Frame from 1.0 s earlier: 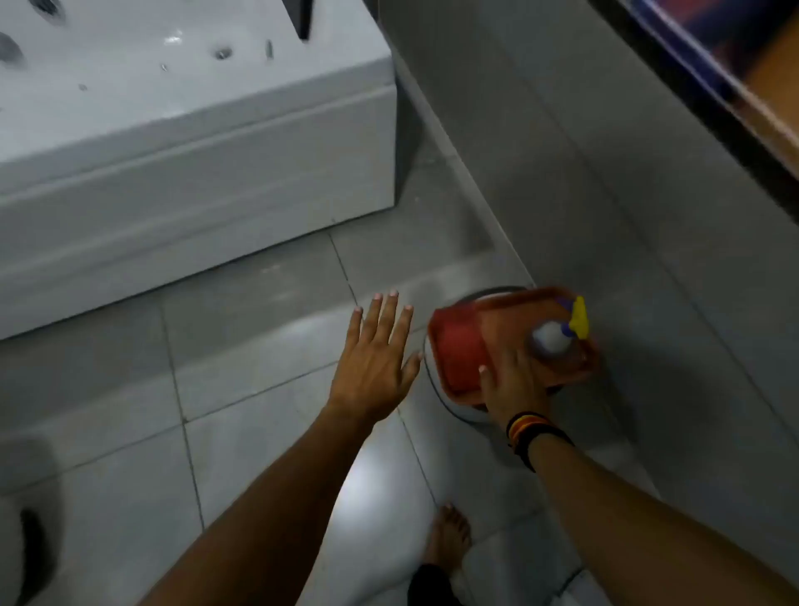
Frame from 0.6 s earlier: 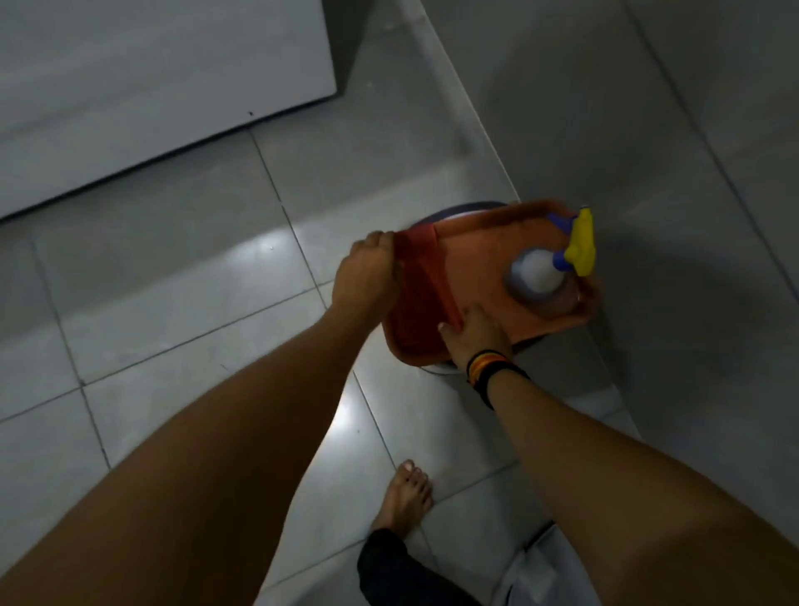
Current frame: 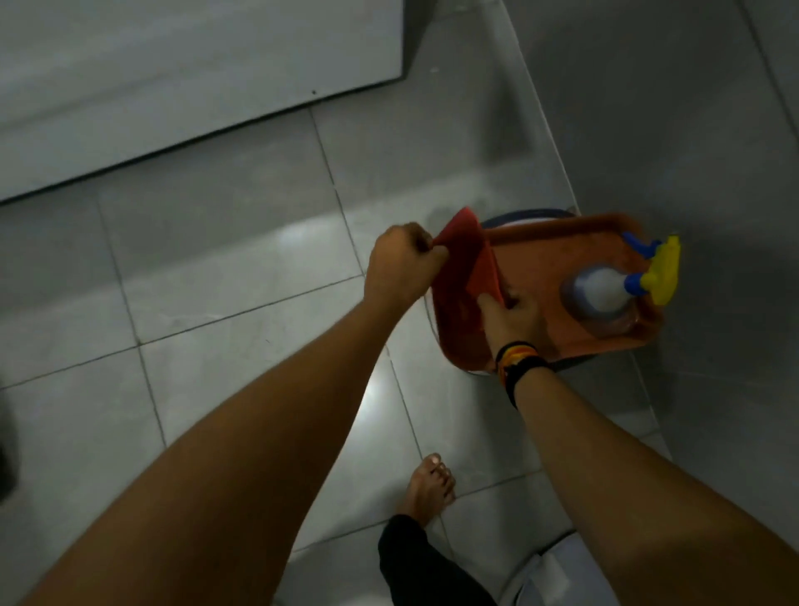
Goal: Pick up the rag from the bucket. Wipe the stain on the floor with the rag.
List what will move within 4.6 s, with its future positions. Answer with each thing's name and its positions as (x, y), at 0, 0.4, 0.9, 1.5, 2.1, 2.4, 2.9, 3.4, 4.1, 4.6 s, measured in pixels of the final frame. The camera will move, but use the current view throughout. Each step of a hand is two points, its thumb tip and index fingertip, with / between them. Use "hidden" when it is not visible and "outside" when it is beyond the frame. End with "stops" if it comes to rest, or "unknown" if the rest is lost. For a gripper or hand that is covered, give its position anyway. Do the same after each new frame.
folded red rag: (466, 269) (304, 340) (327, 394) (304, 426) (296, 405) (341, 380) (317, 377) (295, 373) (289, 350) (315, 403)
left hand: (437, 250)/(431, 253) (248, 341)/(252, 340) (307, 418)/(307, 418) (249, 390)/(232, 371) (250, 389)/(233, 370) (251, 390)/(233, 370) (253, 391)/(236, 369) (222, 380)/(203, 365) stops
right hand: (482, 297)/(492, 298) (350, 342)/(353, 337) (355, 372)/(364, 362) (279, 428)/(288, 395) (279, 399)/(282, 371) (329, 371)/(335, 345) (305, 371)/(304, 345) (282, 372)/(273, 347) (273, 346)/(269, 321) (302, 400)/(298, 374)

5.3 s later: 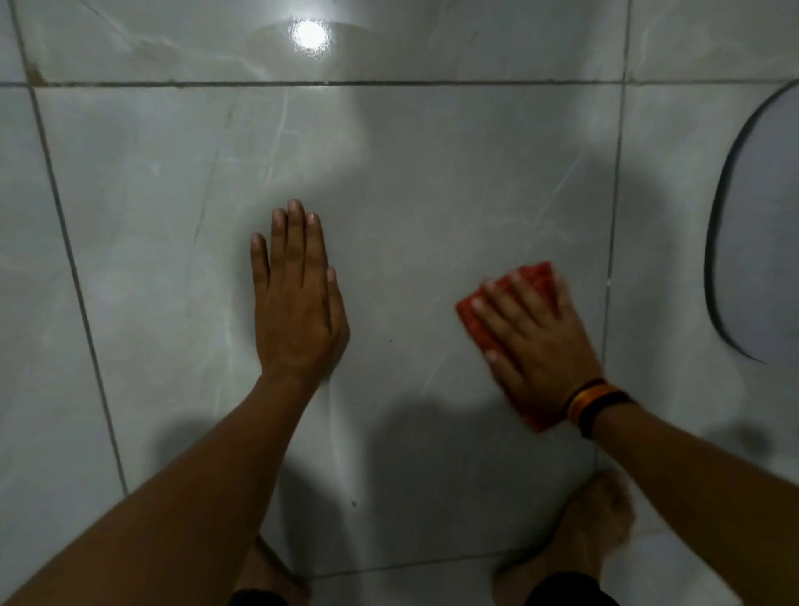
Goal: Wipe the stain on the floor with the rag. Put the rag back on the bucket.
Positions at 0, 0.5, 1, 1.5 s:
folded red rag: (527, 342) (429, 305) (456, 354) outside
left hand: (320, 265)/(297, 212) (320, 267)/(299, 213) (444, 376)/(419, 375) unknown
right hand: (487, 343)/(477, 292) (392, 277)/(427, 228) (478, 328)/(494, 320) outside

